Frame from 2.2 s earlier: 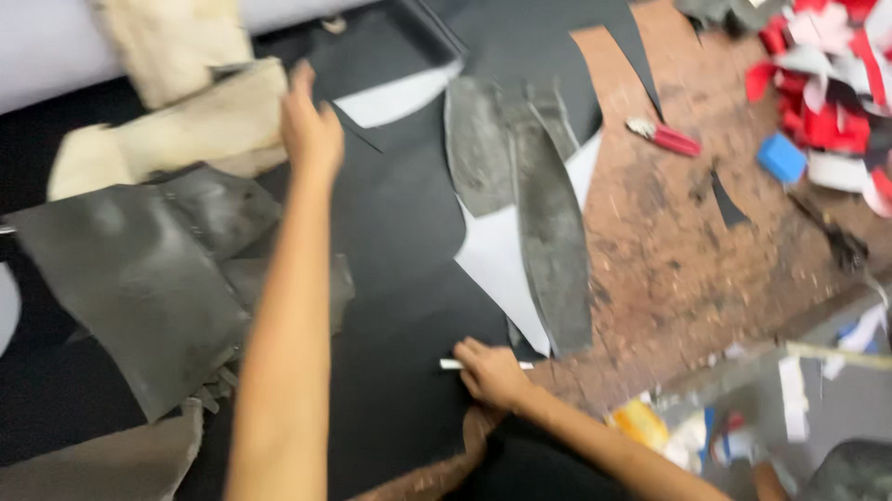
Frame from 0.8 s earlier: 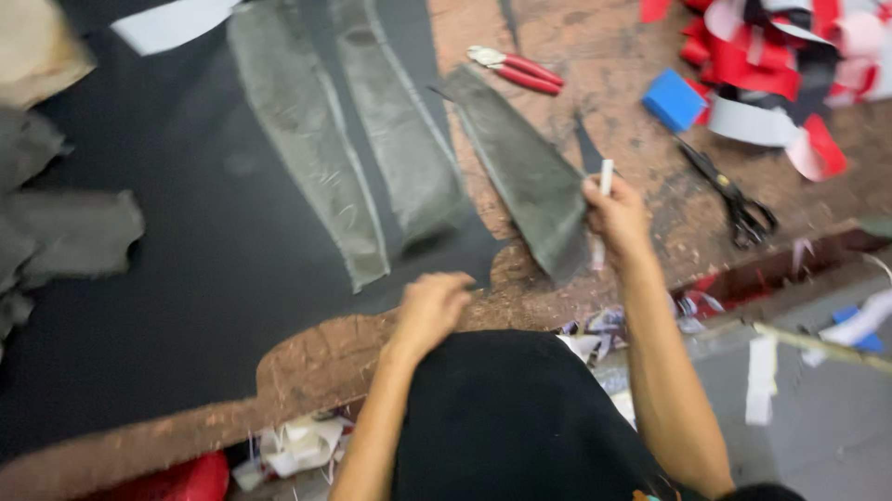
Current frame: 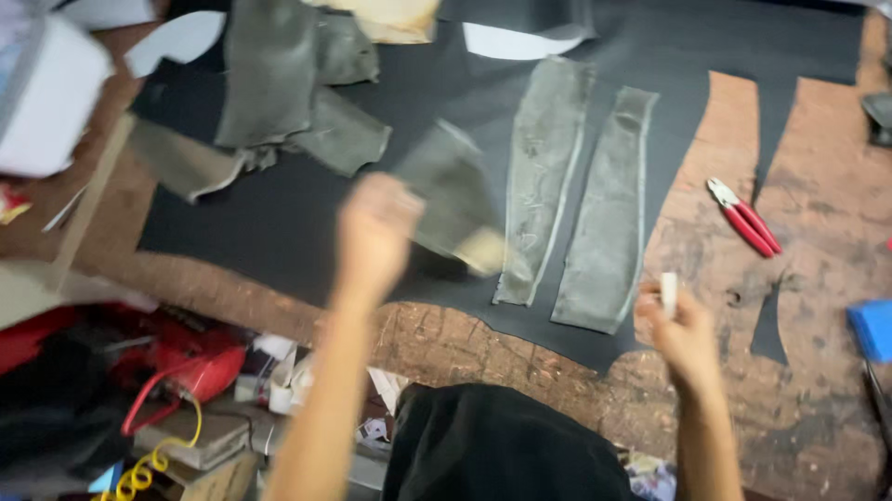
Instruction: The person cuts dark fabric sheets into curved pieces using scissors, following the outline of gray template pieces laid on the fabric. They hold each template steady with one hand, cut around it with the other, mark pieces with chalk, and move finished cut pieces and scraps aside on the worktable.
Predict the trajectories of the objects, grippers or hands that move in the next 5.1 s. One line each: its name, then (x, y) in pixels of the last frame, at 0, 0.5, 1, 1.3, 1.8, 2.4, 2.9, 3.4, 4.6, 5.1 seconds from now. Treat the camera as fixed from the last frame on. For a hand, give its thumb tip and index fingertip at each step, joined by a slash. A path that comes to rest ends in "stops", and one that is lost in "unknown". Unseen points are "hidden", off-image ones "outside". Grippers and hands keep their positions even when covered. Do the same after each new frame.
white marking pencil: (669, 295) (559, 332) (616, 319) (614, 308) (614, 320) (615, 325) (721, 304) (766, 265) (624, 318) (630, 329)
red-handled pliers: (744, 217) (744, 217) (744, 217) (744, 217) (744, 217) (744, 217) (744, 217) (733, 211) (619, 168) (619, 168)
right hand: (644, 300)/(641, 289) (545, 328)/(554, 324) (597, 306)/(635, 296) (593, 301)/(620, 292) (594, 316)/(619, 294) (597, 322)/(617, 301) (710, 297)/(727, 284) (722, 240)/(748, 236) (596, 314)/(623, 284) (596, 323)/(623, 291)

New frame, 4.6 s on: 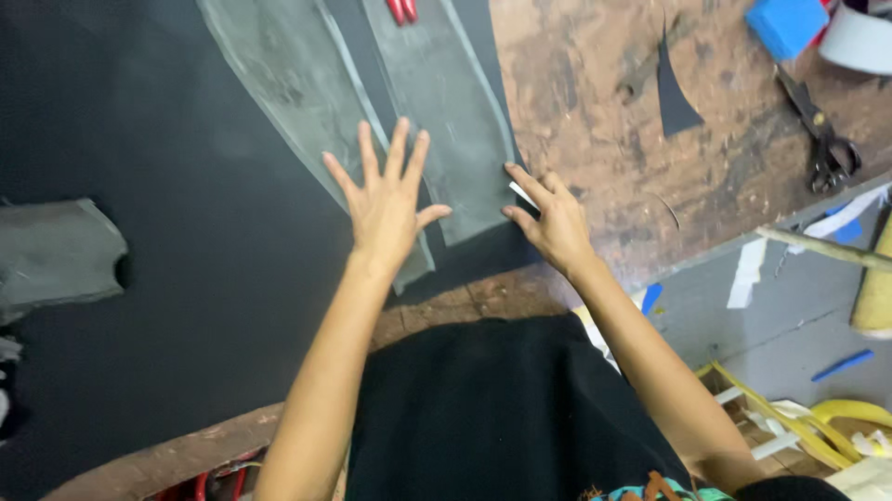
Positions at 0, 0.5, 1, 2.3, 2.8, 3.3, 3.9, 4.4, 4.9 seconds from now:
white marking pencil: (532, 202) (545, 210) (550, 218) (641, 99) (519, 184) (608, 95) (630, 109) stops
black tailor scissors: (815, 129) (815, 129) (815, 129) (815, 129) (815, 129) (815, 129) (815, 129) (821, 120) (785, 182)
small rusty wrench: (641, 70) (641, 70) (641, 70) (626, 104) (484, 183) (489, 188) stops
long narrow gray template: (440, 90) (441, 89) (443, 96) (447, 111) stops
left hand: (449, 216)/(423, 130) (452, 227)/(424, 136) (456, 232)/(428, 144) (454, 233)/(427, 142) (455, 231)/(427, 142) (462, 223)/(427, 144) (419, 189)/(416, 149) (400, 253)/(410, 219) (475, 243)/(519, 200)
right hand: (504, 212)/(508, 161) (509, 220)/(514, 169) (515, 224)/(518, 177) (605, 104)/(616, 101) (502, 188)/(511, 181) (607, 99)/(604, 78) (816, 139)/(872, 96) (830, 170)/(854, 131) (757, 211)/(753, 197)

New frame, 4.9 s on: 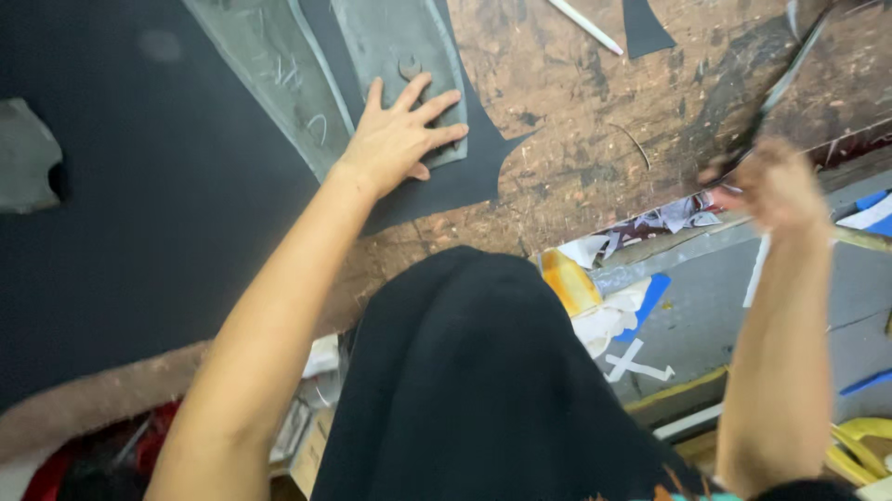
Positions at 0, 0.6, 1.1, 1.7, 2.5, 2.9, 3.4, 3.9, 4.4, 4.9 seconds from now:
black tailor scissors: (764, 111) (501, 295) (472, 283) (470, 265) (477, 234) (480, 211) (478, 175) (484, 154) (487, 123) (484, 94)
left hand: (420, 177)/(465, 129) (419, 173)/(462, 133) (417, 175)/(462, 135) (416, 175)/(461, 135) (417, 173)/(456, 110) (416, 177)/(455, 97) unknown
right hand: (738, 155)/(736, 141) (507, 342)/(496, 326) (467, 326)/(465, 307) (463, 316)/(463, 296) (475, 284)/(476, 264) (480, 266)/(479, 249) (487, 239)/(484, 223) (498, 217)/(496, 201) (508, 195)/(505, 176) (512, 167)/(508, 152)

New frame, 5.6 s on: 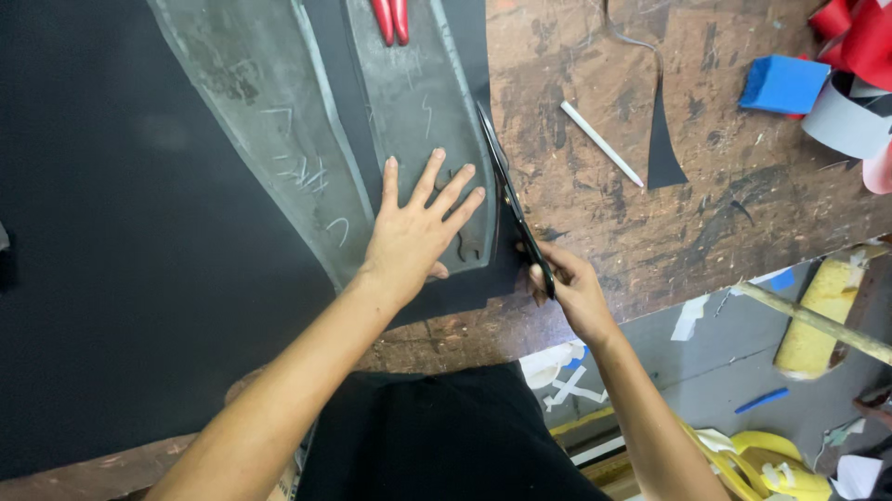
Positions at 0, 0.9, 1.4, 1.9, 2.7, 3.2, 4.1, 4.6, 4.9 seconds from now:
black tailor scissors: (514, 203) (495, 152) (488, 135) (479, 104) (443, 20) outside (499, 245) (514, 375) (491, 380)
right hand: (527, 267)/(521, 242) (510, 226)/(505, 203) (501, 205)/(498, 182) (490, 174)/(487, 153) (448, 104)/(446, 94) (418, 59)/(417, 57) (504, 317)/(496, 297) (538, 431)/(527, 411) (519, 438)/(508, 415)

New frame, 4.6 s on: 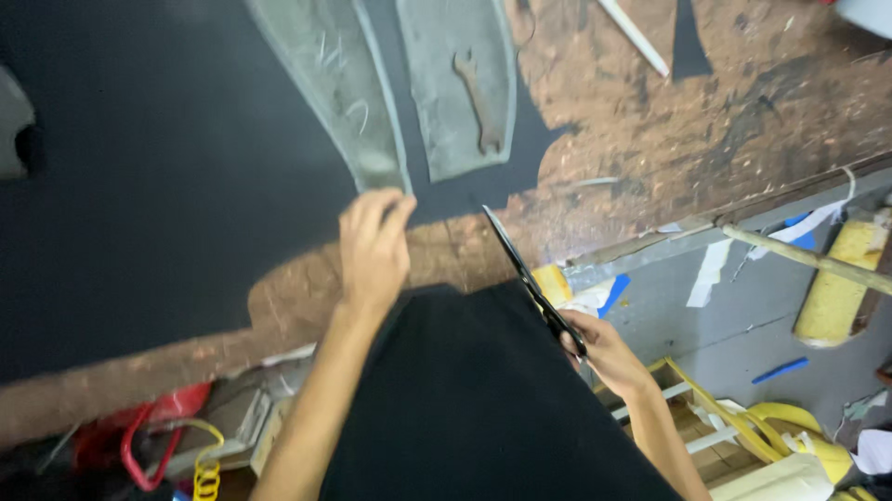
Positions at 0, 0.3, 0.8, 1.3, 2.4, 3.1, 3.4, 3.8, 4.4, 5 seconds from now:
black tailor scissors: (532, 285) (509, 294) (466, 286) (449, 285) (440, 252) (432, 214) (423, 183) (413, 147) (400, 88) (382, 8)
left hand: (401, 226)/(411, 199) (388, 196)/(384, 155) (388, 207)/(380, 154) (390, 203)/(383, 152) (388, 205)/(381, 153) (384, 203)/(377, 149) stops
right hand: (558, 335)/(545, 322) (538, 348)/(526, 330) (481, 341)/(474, 321) (455, 337)/(451, 314) (444, 310)/(444, 285) (435, 275)/(434, 253) (431, 252)/(428, 233) (422, 213)/(417, 196) (410, 154)/(404, 141) (390, 84)/(387, 76)

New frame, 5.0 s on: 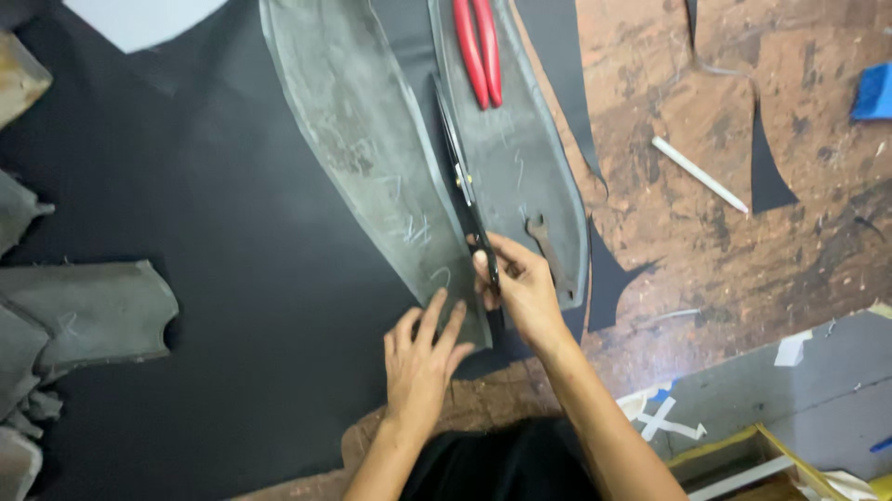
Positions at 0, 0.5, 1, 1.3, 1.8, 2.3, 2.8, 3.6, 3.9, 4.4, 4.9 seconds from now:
black tailor scissors: (466, 188) (447, 134) (433, 92) (426, 76) (424, 78) (589, 171) (599, 22) outside outside outside outside
left hand: (469, 347)/(459, 305) (471, 348)/(462, 305) (470, 349)/(461, 307) (469, 349)/(461, 308) (465, 346)/(458, 308) (484, 92)/(501, 25) outside outside outside outside outside
right hand: (477, 256)/(470, 240) (452, 203)/(446, 192) (431, 157)/(423, 152) (421, 141)/(414, 140) (422, 143)/(413, 146) (616, 232)/(595, 227) (654, 52)/(620, 78) outside outside outside outside

